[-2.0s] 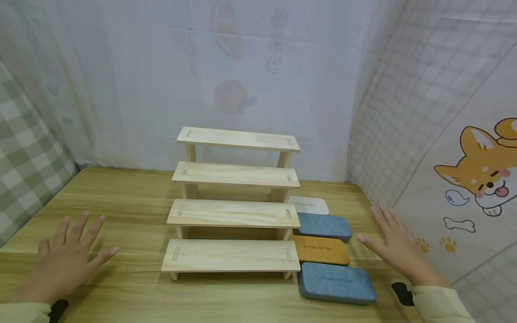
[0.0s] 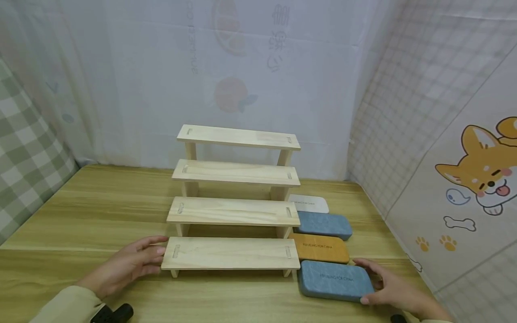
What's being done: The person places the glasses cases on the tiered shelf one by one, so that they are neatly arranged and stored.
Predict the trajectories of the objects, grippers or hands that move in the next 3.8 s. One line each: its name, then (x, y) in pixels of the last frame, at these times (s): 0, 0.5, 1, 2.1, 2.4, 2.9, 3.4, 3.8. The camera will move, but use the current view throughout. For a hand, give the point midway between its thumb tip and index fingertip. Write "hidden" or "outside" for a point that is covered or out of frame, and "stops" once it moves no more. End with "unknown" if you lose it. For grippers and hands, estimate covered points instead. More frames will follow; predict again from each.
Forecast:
blue glasses case: (336, 280) (336, 280) (336, 280) (352, 243) (346, 219) (330, 185) (308, 151) (287, 139)
left hand: (167, 245) (172, 247) (173, 250) stops
right hand: (363, 277) (362, 283) (364, 284) (383, 244) (378, 221) (360, 187) (338, 153) (318, 140)

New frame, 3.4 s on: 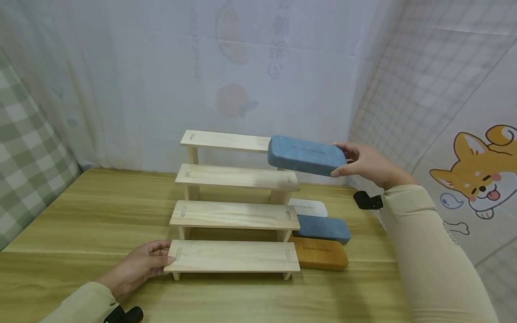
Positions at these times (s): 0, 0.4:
blue glasses case: (307, 156) (287, 144)
right hand: (337, 157) (317, 145)

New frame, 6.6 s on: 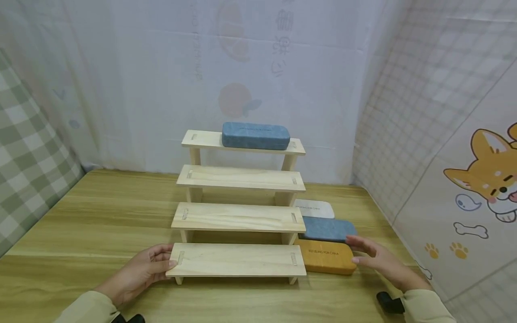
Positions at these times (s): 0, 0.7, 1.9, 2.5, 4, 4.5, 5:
orange glasses case: (326, 257) (326, 257) (326, 256) (329, 258) (357, 229) (349, 204) (332, 188)
right hand: (357, 248) (351, 255) (349, 260) (352, 259) (388, 236) (380, 212) (363, 193)

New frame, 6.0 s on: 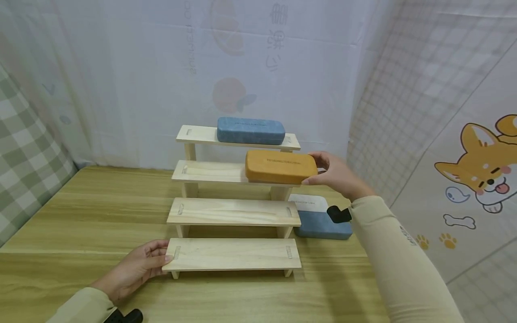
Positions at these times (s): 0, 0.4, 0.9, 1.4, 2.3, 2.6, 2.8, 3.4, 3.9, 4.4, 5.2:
orange glasses case: (281, 167) (270, 166) (256, 168) (250, 167) stops
right hand: (309, 170) (298, 168) (284, 168) (278, 166) (277, 169) (278, 168) (279, 166) (297, 168) (322, 182) (332, 199) (343, 216)

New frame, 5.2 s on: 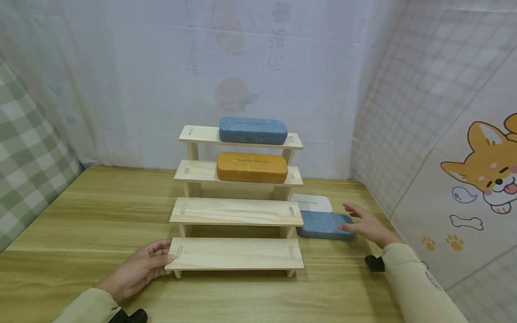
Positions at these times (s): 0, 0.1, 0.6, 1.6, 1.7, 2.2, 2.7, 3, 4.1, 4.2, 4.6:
blue glasses case: (326, 225) (326, 225) (326, 225) (326, 224) (326, 224) (327, 225) (328, 225) (333, 222) (347, 213) (346, 213) (341, 214)
right hand: (346, 216) (347, 217) (349, 224) (350, 227) (349, 226) (350, 227) (354, 227) (361, 225) (376, 217) (376, 216) (372, 215)

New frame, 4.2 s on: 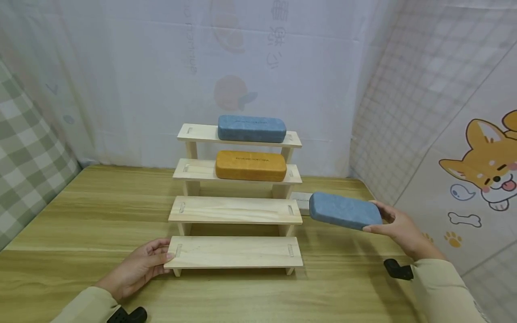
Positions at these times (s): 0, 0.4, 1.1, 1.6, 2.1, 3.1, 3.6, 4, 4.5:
blue glasses case: (345, 212) (341, 211) (313, 209) (293, 205) (275, 204) (255, 204) stops
right hand: (375, 214) (370, 213) (343, 210) (323, 206) (305, 203) (282, 202) stops

